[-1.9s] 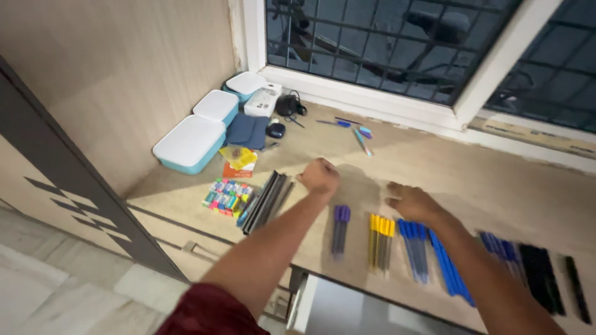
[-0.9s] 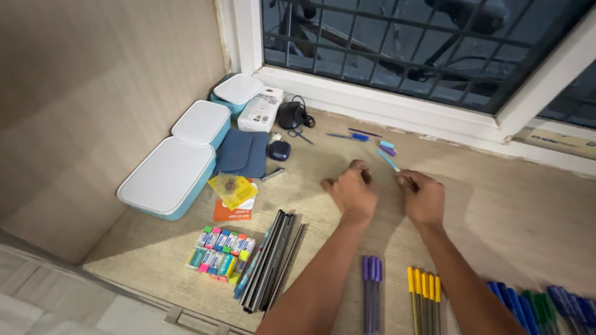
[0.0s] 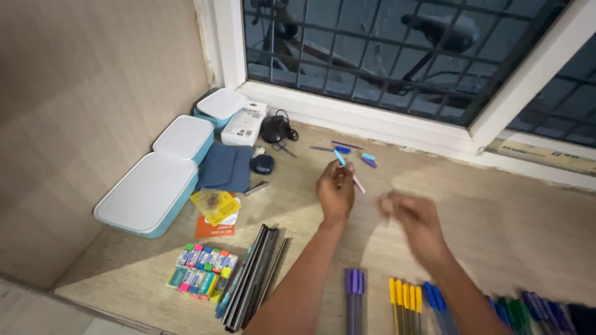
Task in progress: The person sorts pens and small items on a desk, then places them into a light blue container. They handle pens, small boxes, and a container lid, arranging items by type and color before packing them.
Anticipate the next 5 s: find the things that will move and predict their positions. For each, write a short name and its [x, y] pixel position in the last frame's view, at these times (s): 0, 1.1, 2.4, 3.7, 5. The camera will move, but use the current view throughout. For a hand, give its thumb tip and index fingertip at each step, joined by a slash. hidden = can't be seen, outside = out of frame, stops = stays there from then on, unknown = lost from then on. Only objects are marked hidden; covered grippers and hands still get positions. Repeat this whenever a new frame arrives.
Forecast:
light blue and pink pen: [349, 171] [351, 171] [347, 157] [354, 168] [345, 165]
thin pen refill: [347, 145] [347, 145] [376, 128] [406, 176] [401, 176]
left hand: [350, 166]/[349, 164] [355, 164]/[351, 160] [345, 163]/[342, 146] [344, 158]/[349, 143] [355, 165]/[356, 161]
right hand: [389, 202]/[380, 201] [405, 256]/[392, 250] [386, 135]/[384, 131] [412, 182]/[410, 179] [394, 173]/[391, 172]

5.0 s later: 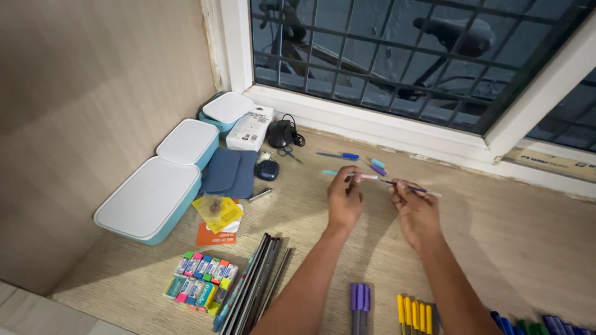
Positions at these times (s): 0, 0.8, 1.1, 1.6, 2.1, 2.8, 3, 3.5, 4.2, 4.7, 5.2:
light blue and pink pen: [350, 175] [363, 179] [365, 170] [364, 168] [357, 169] [367, 180] [367, 180] [367, 184] [366, 188] [365, 185] [365, 183]
thin pen refill: [409, 188] [410, 189] [392, 162] hidden hidden hidden hidden hidden hidden hidden hidden
left hand: [360, 176]/[361, 172] [372, 183]/[374, 179] [364, 169]/[370, 171] [362, 168]/[369, 166] [360, 170]/[363, 167] [374, 183]/[374, 178] [374, 185]/[375, 181] [377, 187]/[377, 185] [376, 191]/[373, 188] [373, 191]/[373, 185] [376, 183]/[374, 185]
right hand: [402, 185]/[398, 184] [391, 187]/[389, 178] [399, 186]/[399, 177] [386, 171]/[390, 166] [400, 171]/[398, 166] [400, 195]/[397, 189] [397, 195]/[395, 189] [397, 190]/[391, 199] [395, 192]/[390, 197] stops

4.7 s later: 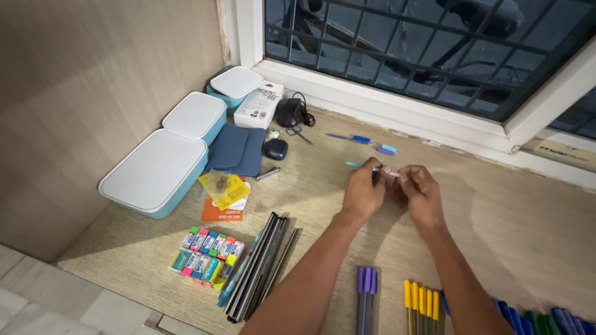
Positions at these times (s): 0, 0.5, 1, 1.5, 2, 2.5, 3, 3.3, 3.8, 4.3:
light blue and pink pen: [373, 169] [374, 167] [378, 168] [380, 166] [382, 171] [385, 172] [371, 160] [373, 155] [389, 167] [396, 180]
light blue pen cap: [389, 148] [389, 148] [389, 148] [389, 148] [389, 148] [389, 148] [389, 147] [406, 155] [438, 169] [428, 170]
left hand: [382, 176]/[382, 169] [386, 168]/[383, 169] [387, 174]/[393, 169] [382, 177]/[390, 163] [388, 166]/[377, 163] [390, 163]/[380, 152] [383, 160]/[354, 144] [383, 157]/[382, 157] [393, 167]/[393, 156] [390, 184]/[398, 173]
right hand: [405, 176]/[399, 175] [407, 176]/[400, 179] [406, 173]/[398, 188] [408, 173]/[404, 189] [407, 174]/[401, 186] [411, 165]/[407, 157] [390, 159]/[390, 145] [407, 151]/[404, 142] [428, 169]/[433, 161] [435, 169]/[440, 168]

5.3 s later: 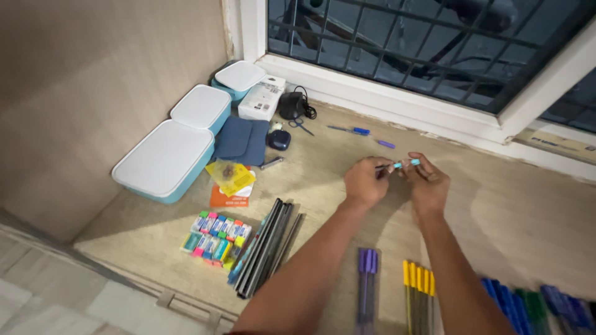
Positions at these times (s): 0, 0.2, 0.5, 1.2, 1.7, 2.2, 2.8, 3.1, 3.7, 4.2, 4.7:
light blue and pink pen: [389, 167] [397, 182] [451, 215] outside outside outside outside stops
light blue pen cap: [413, 162] [416, 180] [477, 204] outside outside outside outside outside stops
clear gray ballpoint pen: [346, 129] [346, 129] [346, 129] [346, 129] [346, 129] [346, 129] [346, 129] [346, 129] [341, 136] [355, 150] [372, 162]
blue pen cap: [361, 131] [361, 131] [361, 131] [361, 131] [361, 131] [361, 131] [361, 131] [361, 131] [361, 131] [373, 151] [412, 170]
left hand: [387, 172]/[391, 165] [396, 175]/[390, 173] [401, 195]/[396, 190] [566, 302]/[557, 287] outside outside [442, 197]/[445, 194] [363, 184]/[365, 181] [341, 144]/[343, 129] [347, 145]/[346, 145] [355, 175]/[356, 161]
right hand: [405, 164]/[407, 156] [409, 179]/[411, 171] [462, 197]/[478, 187] [595, 274]/outside outside outside [590, 262]/[580, 258] [455, 226]/[461, 202] [363, 148]/[368, 125] [370, 151]/[370, 142] [413, 176]/[413, 173]

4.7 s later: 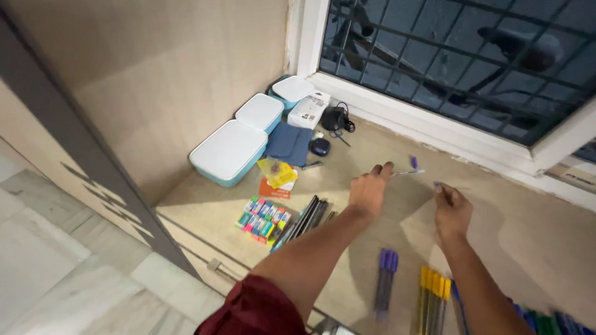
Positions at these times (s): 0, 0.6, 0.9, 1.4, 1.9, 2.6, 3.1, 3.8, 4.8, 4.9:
clear gray ballpoint pen: [400, 173] [426, 174] [434, 184] [443, 193] [457, 216] [507, 324] outside [481, 325] hidden hidden
blue pen cap: [438, 186] [464, 206] [468, 216] [467, 215] [495, 235] [499, 286] [491, 291] [481, 300] hidden hidden
left hand: [385, 181]/[387, 169] [433, 171]/[432, 180] [438, 178]/[439, 182] [449, 190]/[449, 195] [461, 216]/[453, 214] [473, 291]/[478, 285] [488, 291]/[485, 282] [426, 224]/[430, 223] [373, 197]/[370, 189] [373, 194]/[370, 188]
right hand: [438, 190]/[438, 188] [473, 218]/[467, 210] [473, 223]/[468, 218] [468, 226]/[462, 216] [478, 233]/[477, 225] [503, 302]/[499, 281] [492, 316]/[488, 288] [478, 274]/[474, 258] [396, 173]/[402, 161] [400, 176]/[402, 165]

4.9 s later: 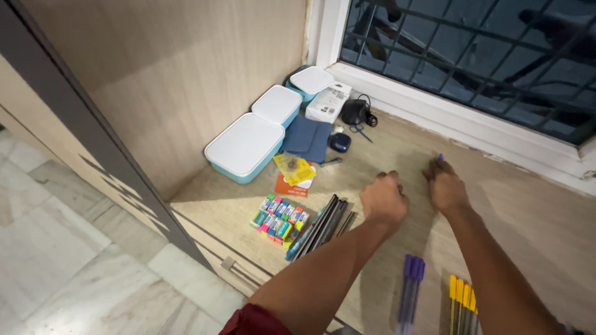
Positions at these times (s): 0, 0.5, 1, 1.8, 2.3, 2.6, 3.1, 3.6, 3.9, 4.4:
purple pen cap: [441, 157] [463, 212] [499, 299] [500, 305] stops
bunch of dark pencils: [322, 226] [322, 226] [322, 226] [322, 226] [322, 226] [322, 226] [320, 231] [325, 230] [327, 230] [334, 234]
left hand: [400, 194]/[397, 187] [411, 209]/[410, 206] [415, 235]/[412, 232] [408, 241]/[412, 241] [310, 169]/[312, 157] [251, 163]/[215, 133] [244, 170]/[222, 150] [293, 173]/[284, 147] [312, 187]/[307, 163] [321, 192]/[318, 172]
right hand: [429, 174]/[431, 162] [457, 226]/[443, 214] [527, 300]/[512, 284] [532, 320]/[506, 301] [389, 253]/[377, 240] [337, 224]/[330, 211] [321, 222]/[334, 202] [316, 224]/[324, 202] [319, 227]/[322, 204] [315, 235]/[320, 218]

